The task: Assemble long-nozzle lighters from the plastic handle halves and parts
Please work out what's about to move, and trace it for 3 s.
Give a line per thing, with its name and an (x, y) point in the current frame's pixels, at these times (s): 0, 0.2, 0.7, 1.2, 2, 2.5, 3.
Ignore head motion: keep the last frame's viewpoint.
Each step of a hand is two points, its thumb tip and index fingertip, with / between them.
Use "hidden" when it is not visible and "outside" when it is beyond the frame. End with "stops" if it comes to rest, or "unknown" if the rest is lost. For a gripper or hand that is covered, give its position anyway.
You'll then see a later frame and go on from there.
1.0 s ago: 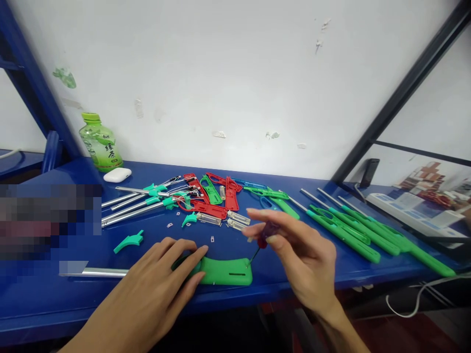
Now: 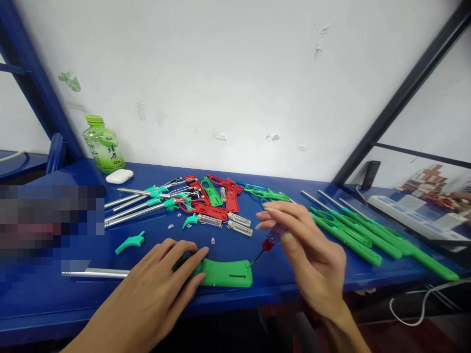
right hand: (275, 237)/(267, 215) (270, 243)/(273, 218) (279, 240)/(266, 220) (279, 245)/(270, 227) (273, 246)/(267, 232) (269, 249)/(259, 228) (270, 245)/(261, 224)

